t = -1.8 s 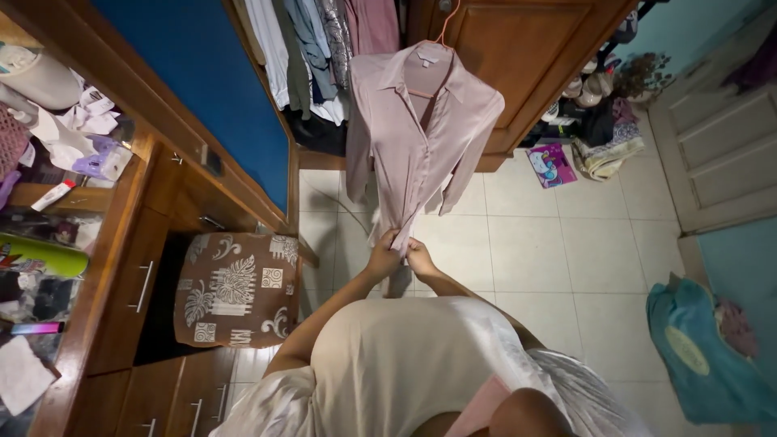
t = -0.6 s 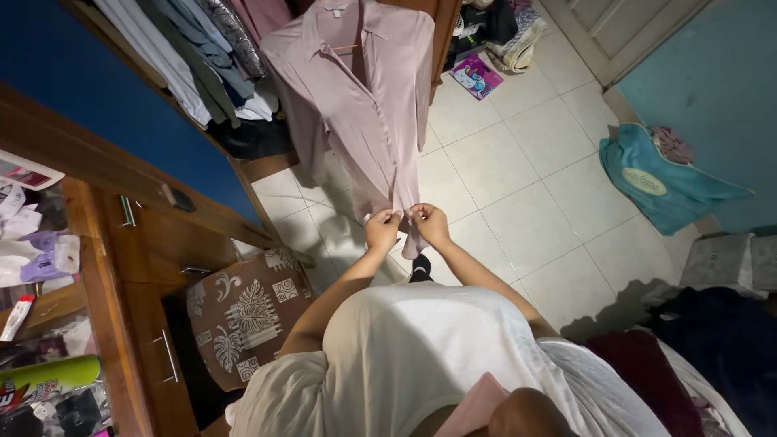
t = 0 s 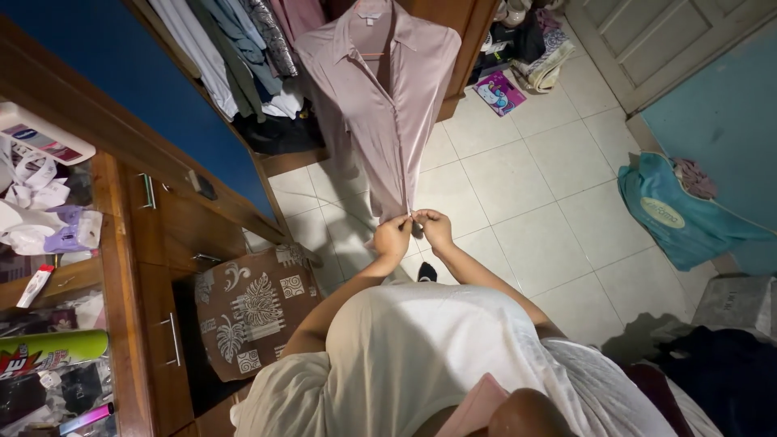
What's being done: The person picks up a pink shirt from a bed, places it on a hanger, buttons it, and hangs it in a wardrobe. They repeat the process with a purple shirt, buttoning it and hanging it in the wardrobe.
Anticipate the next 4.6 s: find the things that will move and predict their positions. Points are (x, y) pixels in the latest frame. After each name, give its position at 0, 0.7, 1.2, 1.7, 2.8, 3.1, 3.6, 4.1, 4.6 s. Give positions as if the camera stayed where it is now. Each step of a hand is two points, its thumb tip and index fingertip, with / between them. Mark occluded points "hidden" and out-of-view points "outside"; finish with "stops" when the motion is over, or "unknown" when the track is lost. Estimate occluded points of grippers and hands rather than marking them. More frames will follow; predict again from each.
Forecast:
left hand: (411, 219)/(407, 216) (415, 216)/(415, 209) (418, 215)/(417, 208) (414, 215)/(414, 209) (414, 203)/(416, 203) (416, 201)/(420, 202) (423, 206)/(425, 195) stops
right hand: (415, 213)/(412, 216) (423, 211)/(419, 211) (423, 210)/(419, 210) (422, 210)/(415, 207) (422, 204)/(416, 204) (426, 206)/(418, 207) (429, 201)/(420, 203) (424, 202)/(421, 208) (426, 210)/(422, 208)

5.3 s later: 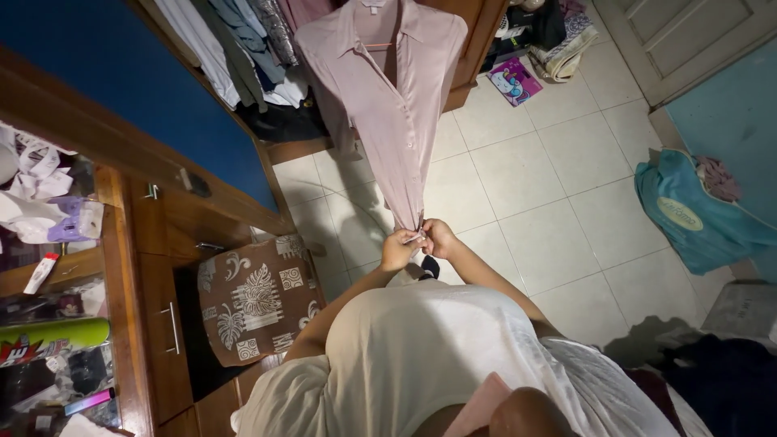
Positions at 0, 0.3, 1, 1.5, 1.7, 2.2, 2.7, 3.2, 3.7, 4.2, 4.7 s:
left hand: (422, 239)/(420, 234) (406, 233)/(407, 229) (403, 245)/(401, 245) (413, 248)/(410, 247) (409, 247)/(405, 248) (404, 245)/(402, 242) (411, 243)/(409, 241) (419, 248)/(419, 242) (418, 250)/(417, 243) (416, 240)/(417, 233) (421, 238)/(421, 229)
right hand: (419, 225)/(411, 224) (403, 225)/(407, 205) (412, 245)/(411, 234) (420, 246)/(421, 243) (425, 243)/(427, 241) (411, 236)/(409, 236) (415, 241)/(414, 242) (425, 238)/(423, 237) (423, 233)/(418, 239) (425, 230)/(419, 230) (430, 233)/(423, 232)

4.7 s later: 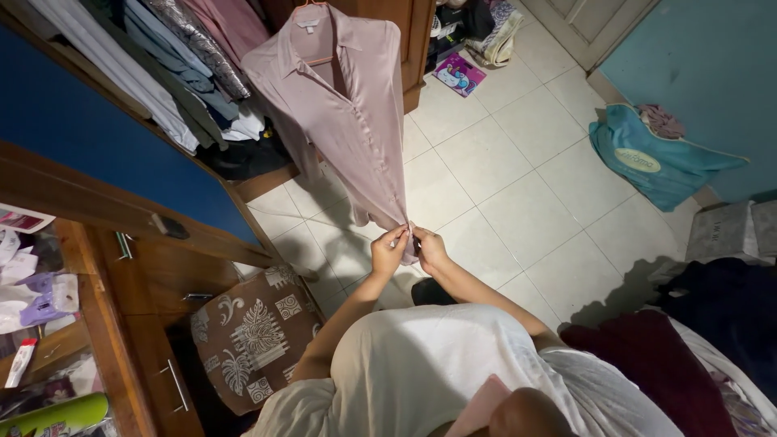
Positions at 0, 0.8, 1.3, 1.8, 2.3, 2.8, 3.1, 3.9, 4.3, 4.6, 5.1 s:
pale pink satin shirt: (342, 114) (342, 114) (333, 115) (324, 101) (323, 52) (318, 40) (323, 29) outside outside outside outside
orange hanger: (311, 16) (311, 16) (311, 16) (311, 16) outside outside outside outside hidden hidden hidden
darker rose pink garment: (228, 27) (228, 27) (228, 27) (228, 27) (228, 27) (228, 27) (228, 27) outside outside outside outside
left hand: (406, 233)/(404, 224) (405, 243)/(406, 238) (386, 231)/(384, 231) (367, 204)/(349, 199) (304, 89)/(298, 87) (286, 53)/(268, 37) (292, 17)/(285, 16) outside outside outside (222, 24)/(228, 31)
right hand: (414, 228)/(407, 228) (410, 237)/(406, 237) (403, 241)/(399, 242) (391, 187)/(387, 189) (360, 41)/(362, 28) (348, 18)/(346, 13) (362, 17)/(365, 15) outside outside outside outside

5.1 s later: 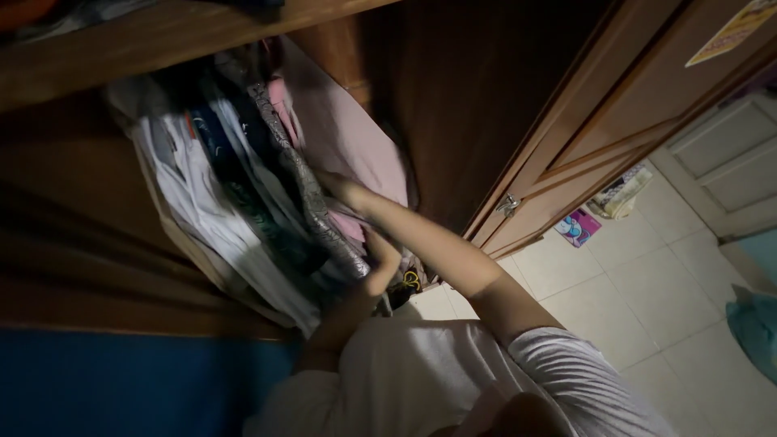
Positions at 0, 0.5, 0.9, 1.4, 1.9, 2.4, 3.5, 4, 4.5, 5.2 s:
pale pink satin shirt: (352, 152) (347, 162) (323, 157) stops
left hand: (380, 215)/(377, 210) (424, 256)/(420, 265) (467, 273)/(460, 276) outside/(596, 427) outside outside outside outside outside outside
right hand: (314, 171)/(301, 171) (395, 258)/(392, 244) (491, 302)/(486, 294) outside outside outside outside outside outside outside

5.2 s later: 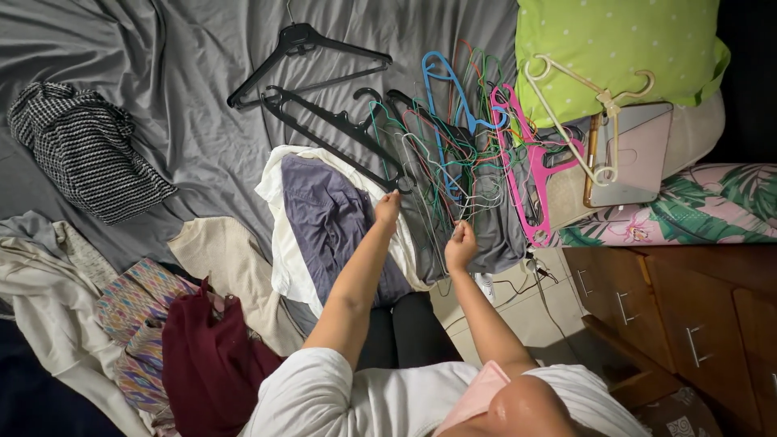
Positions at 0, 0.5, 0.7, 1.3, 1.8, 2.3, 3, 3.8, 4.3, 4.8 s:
purple shirt: (334, 228) (334, 228) (334, 226) (354, 284) outside outside outside outside outside outside
white wire hanger: (439, 204) (439, 205) (442, 203) (423, 256) (451, 434) outside outside outside outside outside
left hand: (399, 184)/(402, 191) (375, 195)/(355, 188) (353, 211)/(337, 203) (322, 287)/(310, 275) outside outside outside outside outside outside
right hand: (460, 223)/(458, 221) (475, 217)/(468, 218) (464, 216)/(460, 219) (396, 235)/(396, 234) (302, 387)/(300, 395) outside outside outside outside outside

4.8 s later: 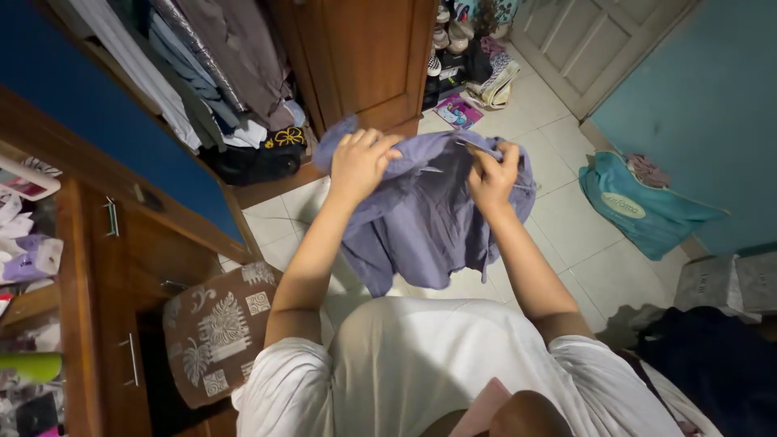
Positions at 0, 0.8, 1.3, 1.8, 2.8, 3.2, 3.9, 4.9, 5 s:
purple shirt: (427, 206) (334, 146) (331, 94) (341, 79) (351, 94) (344, 89) (344, 89) (357, 72) (360, 71)
white wire hanger: (452, 152) (313, 73) (300, 15) (314, 15) (309, 7) stops
left hand: (403, 153)/(395, 134) (282, 103)/(281, 98) (284, 58)/(285, 62) (305, 61)/(304, 64) (332, 90)/(328, 85) (316, 81)/(312, 80) (327, 102)/(310, 94) (343, 86)/(345, 75) (345, 85)/(346, 75)
right hand: (479, 159)/(474, 145) (428, 115)/(421, 98) (373, 98)/(376, 82) (375, 90)/(378, 73) (363, 136)/(366, 136) (347, 135)/(348, 132) (423, 62)/(424, 63) (401, 41)/(406, 42) (394, 57)/(407, 49)

